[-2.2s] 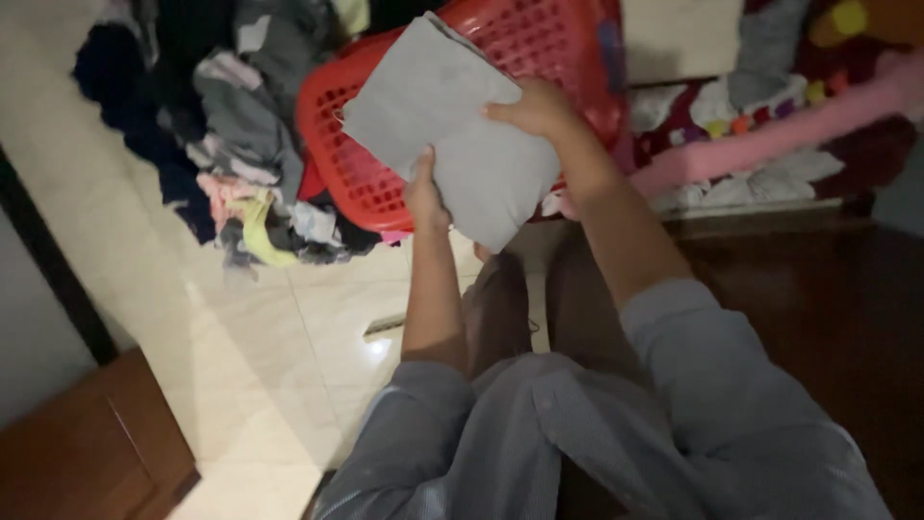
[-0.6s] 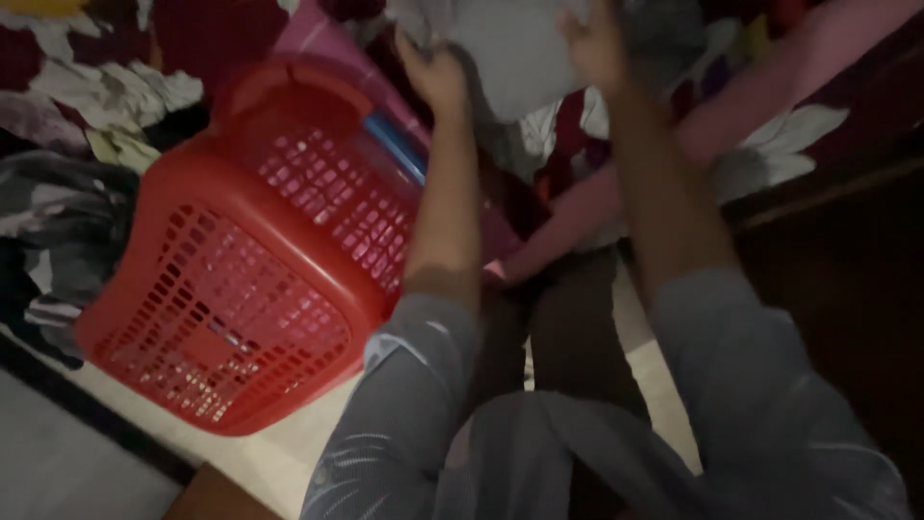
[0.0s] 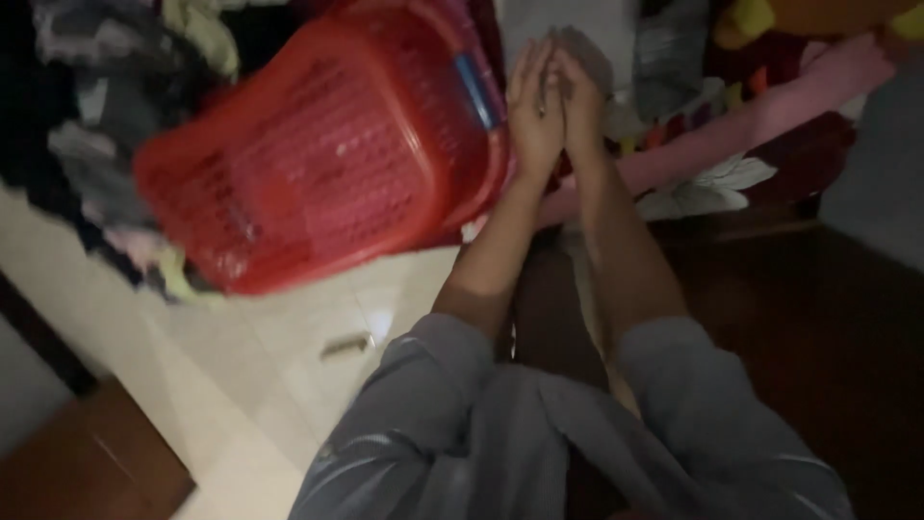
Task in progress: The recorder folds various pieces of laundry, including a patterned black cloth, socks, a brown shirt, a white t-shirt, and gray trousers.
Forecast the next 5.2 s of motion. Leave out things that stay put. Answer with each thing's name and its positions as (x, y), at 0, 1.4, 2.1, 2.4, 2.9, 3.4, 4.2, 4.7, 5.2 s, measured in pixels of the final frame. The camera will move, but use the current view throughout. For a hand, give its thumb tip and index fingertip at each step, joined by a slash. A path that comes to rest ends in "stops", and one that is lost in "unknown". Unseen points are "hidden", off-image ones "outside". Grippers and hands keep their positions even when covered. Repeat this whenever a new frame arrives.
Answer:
black garment: (85, 132) (85, 132) (85, 132) (62, 129) outside outside outside outside (70, 316)
left hand: (551, 76)/(550, 42) (153, 415)/(145, 402) (70, 285)/(62, 273) (89, 290)/(87, 279) outside outside outside outside (89, 396)/(104, 385)
right hand: (549, 75)/(548, 50) (124, 380)/(123, 376) (119, 192)/(121, 181) (80, 161)/(86, 164) outside outside outside outside outside

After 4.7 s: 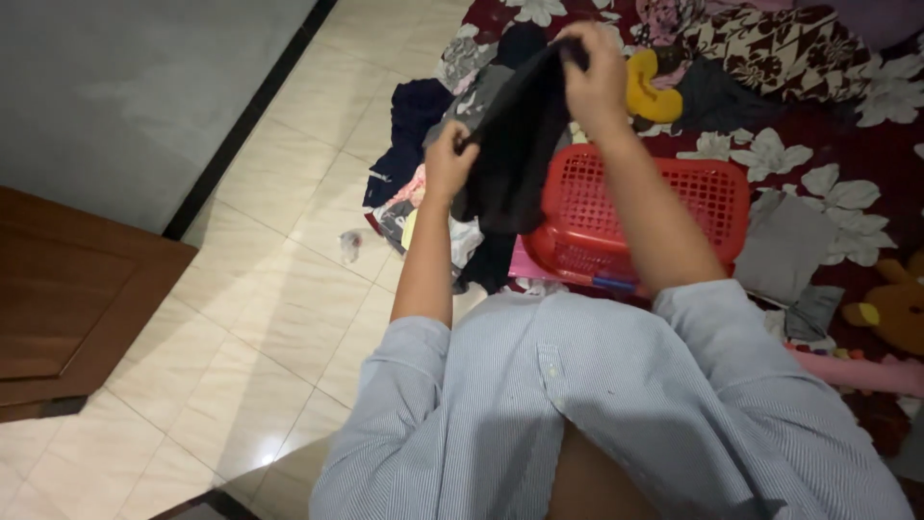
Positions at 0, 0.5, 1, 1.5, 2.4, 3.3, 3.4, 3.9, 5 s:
black garment: (520, 142) (561, 142) (556, 110) (613, 85) (579, 156) (554, 199) (558, 205) (562, 202) (569, 186)
left hand: (471, 144)/(463, 135) (418, 187)/(419, 192) (445, 72)/(449, 60) (505, 98)/(514, 81) (598, 200)/(610, 189) (538, 256)/(515, 245) (532, 256)/(515, 245) (531, 269)/(526, 262) (548, 273)/(555, 254)
right hand: (563, 52)/(564, 38) (656, 37)/(668, 38) (706, 65)/(719, 45) (746, 104)/(744, 94) (617, 189)/(609, 180) (612, 203)/(630, 199) (616, 202)/(623, 203) (634, 189)/(633, 187) (558, 211)/(563, 181)

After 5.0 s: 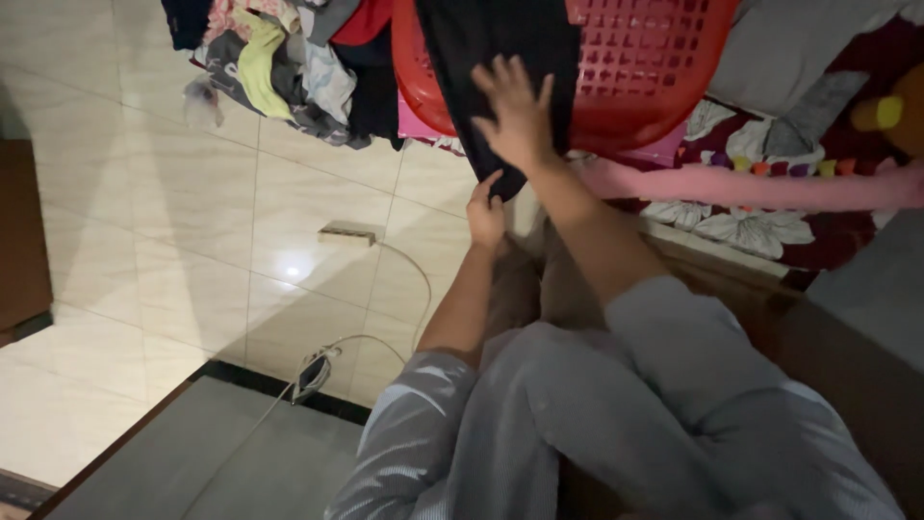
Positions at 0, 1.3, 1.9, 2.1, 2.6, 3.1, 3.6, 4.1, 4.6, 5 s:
black garment: (502, 61) (504, 103) (498, 97) (499, 92) (519, 91) (537, 115) (537, 106) (502, 44) (501, 33) (484, 39)
left hand: (492, 199)/(498, 170) (462, 187)/(467, 196) (464, 200)/(470, 175) (470, 201)/(464, 152) (503, 180)/(492, 172) (507, 221)/(512, 200) (505, 203)/(513, 175) (459, 57)/(412, 41) (453, 13)/(409, 20) (403, 35)/(386, 43)
right hand: (488, 119)/(488, 65) (582, 144)/(572, 110) (550, 128)/(532, 112) (558, 134)/(535, 122) (571, 128)/(567, 116) (620, 178)/(597, 156) (618, 157)/(609, 146) (534, 10)/outside outside (529, 8)/outside

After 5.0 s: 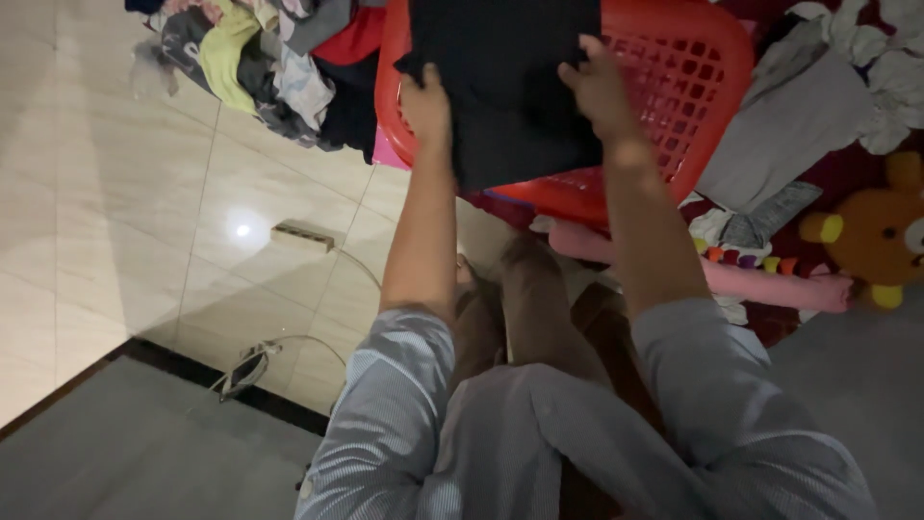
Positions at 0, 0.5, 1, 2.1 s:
black garment: (513, 84) (524, 88) (523, 85) (556, 11)
left hand: (430, 62)/(410, 63) (475, 58)/(419, 63) (471, 60)/(448, 57) (483, 37)/(463, 12)
right hand: (564, 66)/(576, 39) (570, 55)/(612, 23) (552, 54)/(614, 29) (631, 30)/outside

